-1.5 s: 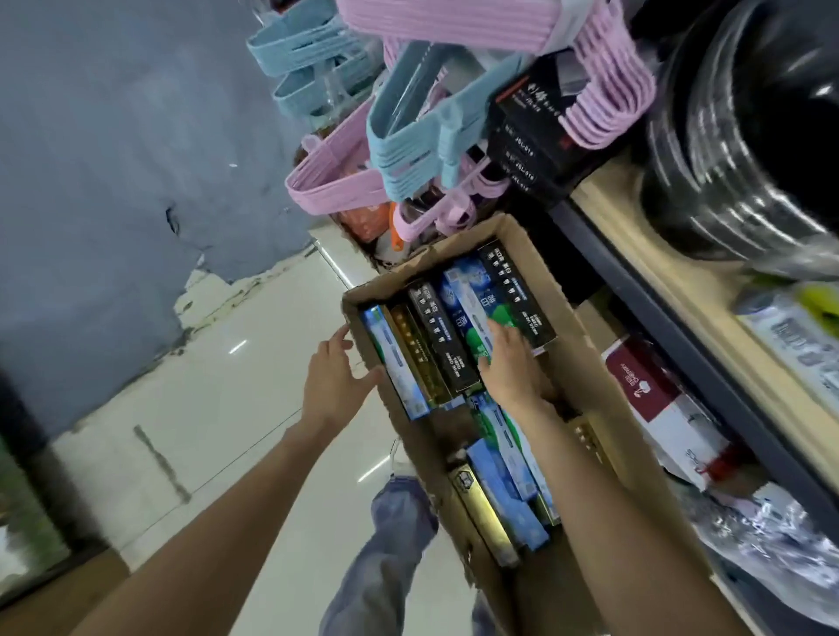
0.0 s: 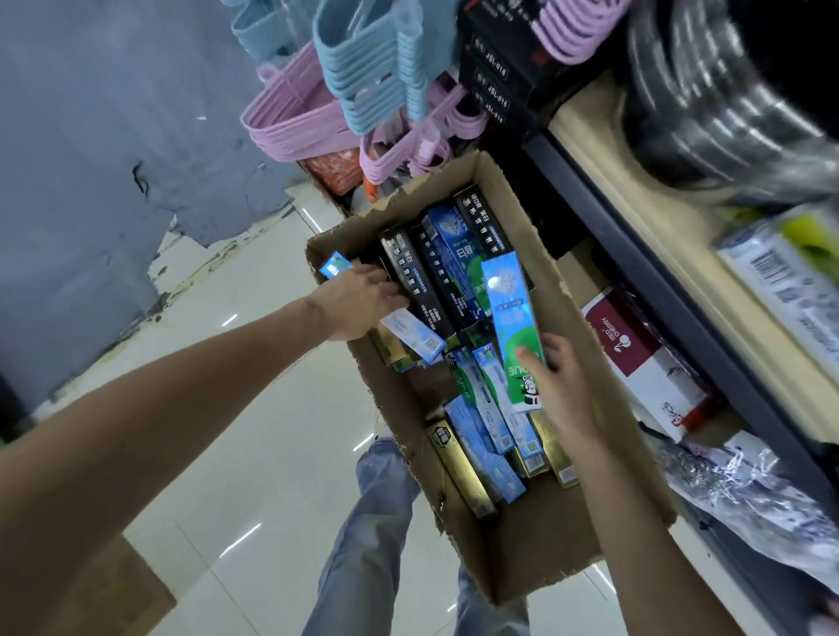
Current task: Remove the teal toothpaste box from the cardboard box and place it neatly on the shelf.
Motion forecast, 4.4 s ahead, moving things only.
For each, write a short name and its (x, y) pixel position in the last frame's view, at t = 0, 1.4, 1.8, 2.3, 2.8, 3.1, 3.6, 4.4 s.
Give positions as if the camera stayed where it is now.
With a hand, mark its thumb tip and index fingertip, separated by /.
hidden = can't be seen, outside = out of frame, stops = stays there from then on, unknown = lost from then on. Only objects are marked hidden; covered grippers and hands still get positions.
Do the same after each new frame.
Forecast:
teal Darlie toothpaste box: (513, 330) outside hidden outside outside stops
teal Darlie toothpaste box: (384, 311) hidden hidden hidden outside outside outside hidden

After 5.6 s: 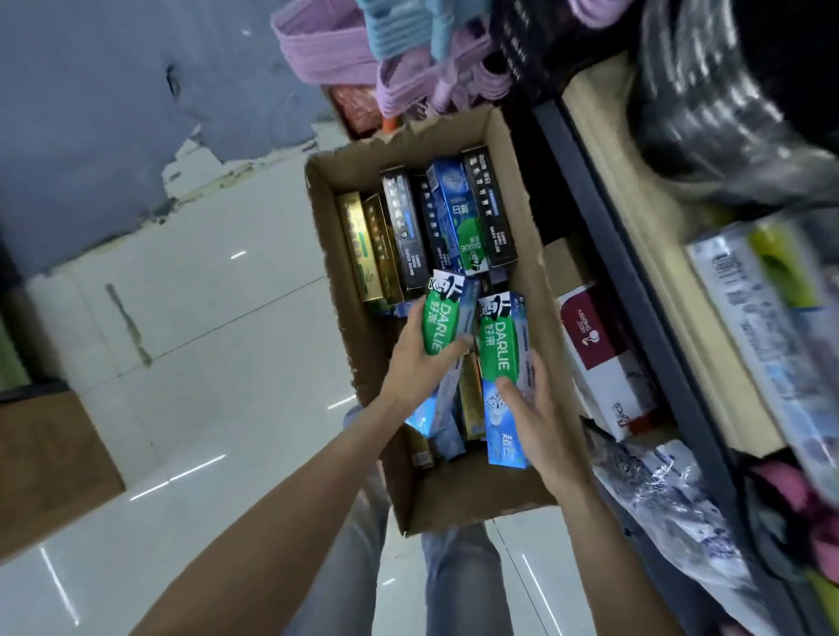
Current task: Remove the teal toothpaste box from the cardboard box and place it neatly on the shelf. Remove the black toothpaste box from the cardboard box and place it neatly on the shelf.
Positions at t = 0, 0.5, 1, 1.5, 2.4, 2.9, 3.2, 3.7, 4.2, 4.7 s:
teal Darlie toothpaste box: (505, 379) (739, 375) hidden hidden outside stops
teal Darlie toothpaste box: (440, 351) (349, 126) hidden hidden outside stops
teal Darlie toothpaste box: (458, 218) (458, 218) (458, 218) (458, 218) (458, 218) (458, 218) (458, 218) (458, 218) (459, 217) (441, 222)
left hand: (470, 337)/(441, 302) (376, 112)/(365, 40) unknown
right hand: (495, 373)/(513, 345) (760, 417)/(823, 346) unknown

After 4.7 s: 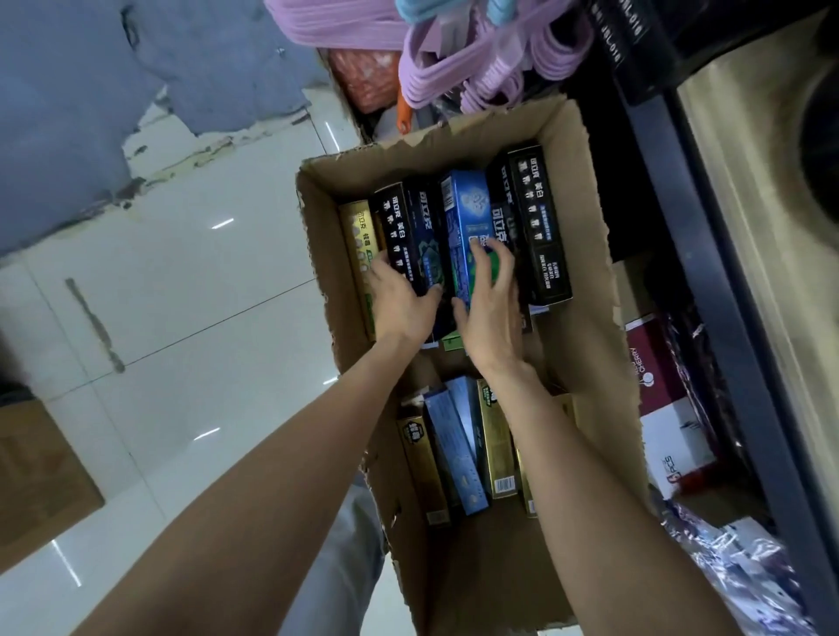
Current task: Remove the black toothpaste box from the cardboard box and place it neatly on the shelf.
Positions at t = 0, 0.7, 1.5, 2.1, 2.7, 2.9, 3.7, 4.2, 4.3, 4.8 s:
black toothpaste box: (413, 256) (558, 513) hidden hidden hidden hidden hidden hidden hidden hidden

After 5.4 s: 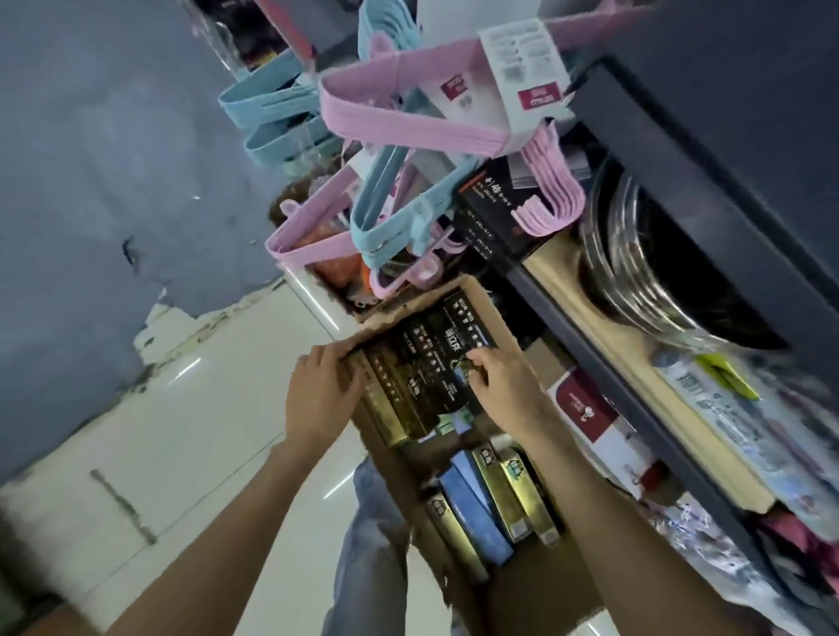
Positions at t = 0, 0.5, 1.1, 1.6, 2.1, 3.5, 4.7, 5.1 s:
black toothpaste box: (439, 357) (442, 358) (512, 383) (527, 416) (541, 422) outside outside outside
black toothpaste box: (471, 332) (471, 332) (471, 329) (472, 341) (459, 366) outside outside outside
left hand: (357, 372)/(355, 347) (406, 388)/(398, 352) (484, 334)/(442, 323) (475, 337)/(436, 304) (470, 363)/(453, 334) outside outside outside
right hand: (470, 368)/(465, 352) (422, 372)/(442, 345) (502, 405)/(533, 369) (517, 435)/(543, 398) (538, 423)/(562, 390) outside outside outside

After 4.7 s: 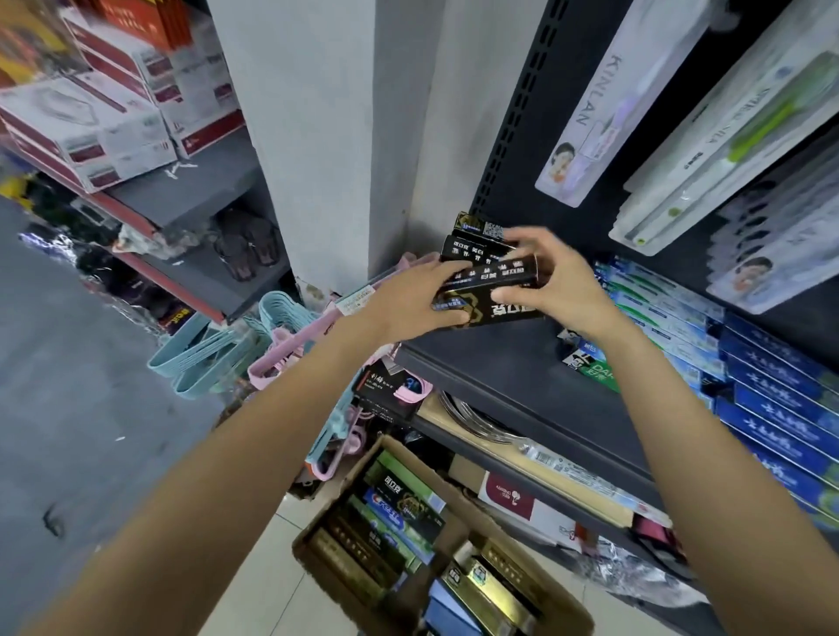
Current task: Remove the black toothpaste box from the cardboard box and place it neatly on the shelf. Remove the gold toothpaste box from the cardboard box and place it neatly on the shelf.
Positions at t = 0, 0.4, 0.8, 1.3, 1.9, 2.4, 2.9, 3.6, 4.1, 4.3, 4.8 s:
black toothpaste box: (482, 291) (460, 293) (498, 266) (508, 270) stops
black toothpaste box: (408, 506) (408, 506) (408, 506) (408, 506) (408, 506) (404, 517) (440, 549) (514, 620) (506, 432) (485, 348) (475, 285)
gold toothpaste box: (359, 548) (359, 548) (359, 548) (359, 548) (359, 548) (368, 556) (389, 549) outside (388, 476) (357, 397) (413, 339)
left hand: (472, 311)/(468, 259) (464, 298)/(457, 305) (432, 348)/(414, 307) (361, 468)/(357, 459) (334, 581)/(316, 565) (372, 559)/(376, 520) (384, 567)/(387, 514) outside/(416, 612) (421, 484)/(367, 435) (390, 409)/(346, 356) (409, 363)/(418, 307)
right hand: (491, 292)/(501, 233) (466, 317)/(473, 265) (509, 291)/(508, 250) (435, 522)/(422, 511) (405, 549)/(404, 519) (402, 553)/(420, 515) (434, 551)/(444, 534) outside/(527, 580) (518, 443)/(537, 411) (493, 349)/(507, 317) (450, 315)/(454, 276)

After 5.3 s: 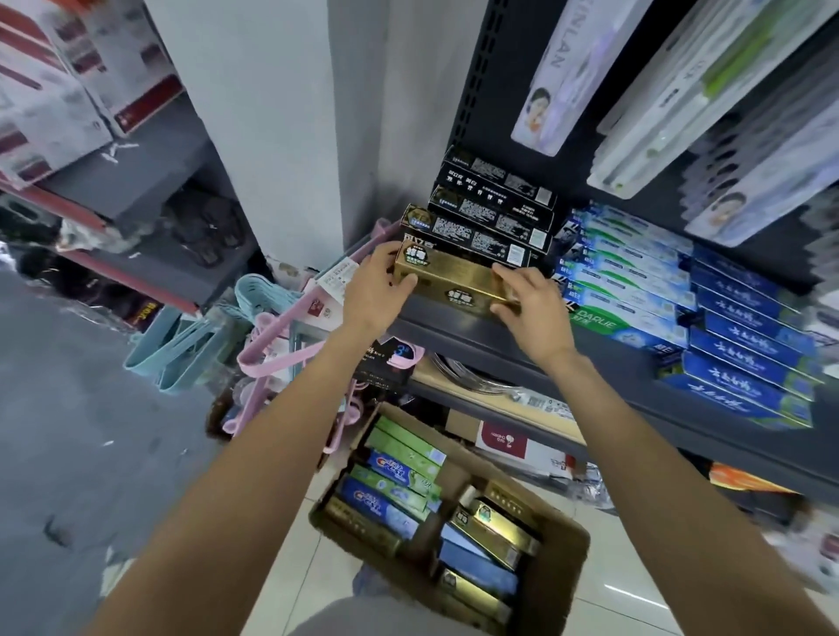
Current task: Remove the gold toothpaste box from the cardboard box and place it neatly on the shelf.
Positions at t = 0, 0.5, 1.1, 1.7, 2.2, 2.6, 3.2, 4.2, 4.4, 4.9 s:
gold toothpaste box: (499, 523) (499, 523) (499, 523) (499, 523) (498, 526) (525, 545) (590, 575) (425, 312) (425, 293) (447, 296)
gold toothpaste box: (485, 538) (485, 538) (485, 538) (485, 538) (484, 548) (457, 547) (485, 616) (328, 390) (325, 381) (383, 354)
left hand: (413, 276)/(409, 244) (395, 279)/(393, 260) (381, 511)/(377, 502) (452, 536)/(446, 511) (464, 547)/(459, 516) (445, 536)/(417, 535) (444, 607)/(415, 579) (267, 350)/(276, 364) (263, 342)/(274, 360) (333, 306)/(341, 322)
right hand: (495, 305)/(498, 263) (494, 303)/(495, 271) (507, 534)/(498, 520) (508, 542)/(510, 516) (500, 540)/(502, 517) (527, 537)/(526, 514) (598, 538)/(575, 539) (427, 318)/(429, 275) (433, 302)/(432, 260) (416, 374)/(423, 311)

